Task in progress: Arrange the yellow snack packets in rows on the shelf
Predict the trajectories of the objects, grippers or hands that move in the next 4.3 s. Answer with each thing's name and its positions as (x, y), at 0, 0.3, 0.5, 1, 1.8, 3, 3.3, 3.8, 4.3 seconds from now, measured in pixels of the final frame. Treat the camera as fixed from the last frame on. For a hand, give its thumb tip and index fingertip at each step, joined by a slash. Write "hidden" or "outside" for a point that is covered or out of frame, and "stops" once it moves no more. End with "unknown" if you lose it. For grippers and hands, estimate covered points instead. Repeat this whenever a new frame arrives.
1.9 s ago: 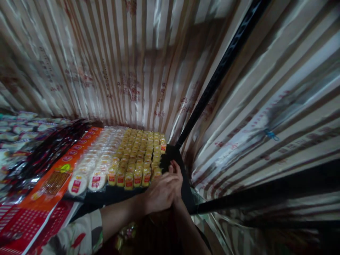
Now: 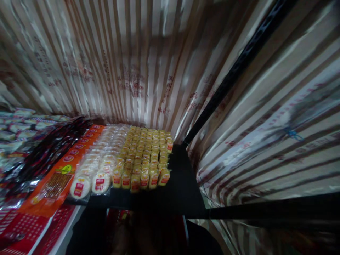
yellow snack packet: hidden hidden hidden (160, 221) (168, 201) (177, 158) (174, 152) (169, 150) (168, 150)
right hand: (131, 217)/(132, 211) (137, 227)/(134, 221) (142, 234)/(139, 227) (163, 229)/(164, 214) (183, 205)/(181, 210) (184, 169)/(183, 163) (178, 159)/(178, 155) (171, 155)/(174, 149) (170, 154)/(170, 146)

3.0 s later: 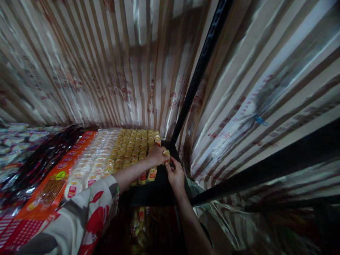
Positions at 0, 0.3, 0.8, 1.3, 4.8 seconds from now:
yellow snack packet: (166, 154) (164, 148) (160, 147) stops
left hand: (167, 156)/(167, 156) (162, 148)/(164, 144) (159, 145)/(159, 143) (158, 143)/(158, 142) unknown
right hand: (169, 162)/(170, 157) (165, 154)/(166, 151) (160, 151)/(163, 146) (159, 151)/(159, 144) unknown

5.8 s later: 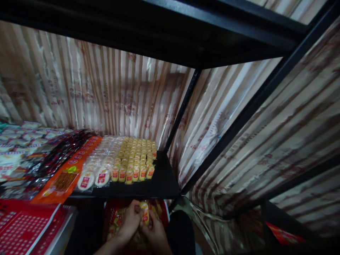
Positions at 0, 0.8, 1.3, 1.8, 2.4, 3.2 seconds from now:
yellow snack packet: (145, 214) (162, 181) (165, 159) (157, 156) (157, 155) hidden
left hand: (140, 210)/(141, 208) (159, 180)/(160, 173) (161, 158)/(163, 153) (157, 157)/(157, 159) (159, 156)/(159, 157) (160, 157)/(161, 158)
right hand: (141, 220)/(141, 210) (161, 186)/(163, 178) (163, 163)/(166, 159) (156, 161)/(158, 156) stops

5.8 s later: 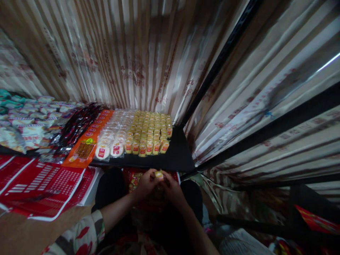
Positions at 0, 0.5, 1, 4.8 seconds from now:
yellow snack packet: (158, 176) (179, 150) (175, 134) (170, 134)
left hand: (158, 177)/(159, 174) (176, 150)/(179, 145) (174, 135)/(176, 135) (156, 188)/(156, 186)
right hand: (162, 182)/(160, 171) (180, 155)/(181, 150) (175, 138)/(175, 135) (158, 183)/(157, 179)

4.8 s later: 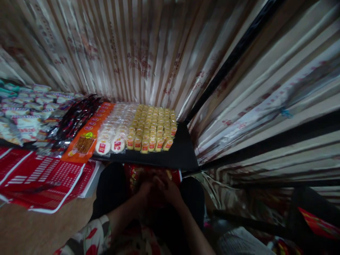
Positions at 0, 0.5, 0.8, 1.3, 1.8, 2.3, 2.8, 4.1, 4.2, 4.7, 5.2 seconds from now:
yellow snack packet: hidden (162, 176) (169, 169) (178, 172) (178, 161) (186, 138) (177, 135) (176, 132) stops
left hand: (158, 186)/(158, 183) (162, 172)/(160, 170) (169, 167)/(164, 166) (169, 169)/(170, 160) (175, 161)/(178, 152) (184, 137)/(190, 133) (177, 132)/(178, 130) (176, 131)/(176, 129) (177, 132)/(176, 129) (177, 131)/(177, 127) (175, 131)/(177, 126)
right hand: (161, 180)/(159, 177) (164, 181)/(165, 171) (177, 173)/(176, 167) (182, 170)/(181, 163) (180, 168)/(180, 160) (184, 142)/(185, 138) (176, 138)/(176, 135) (175, 137)/(176, 132) stops

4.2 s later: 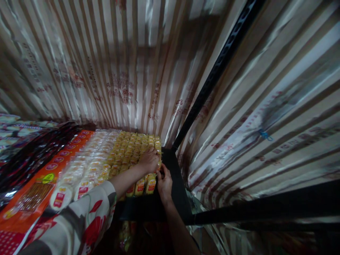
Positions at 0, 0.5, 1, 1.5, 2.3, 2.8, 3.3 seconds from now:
right hand: (159, 171)/(160, 164) (159, 171)/(160, 165) (158, 170)/(161, 164) (155, 170)/(159, 160) (166, 159)/(165, 153) (166, 152)/(158, 150) (168, 148)/(161, 145)

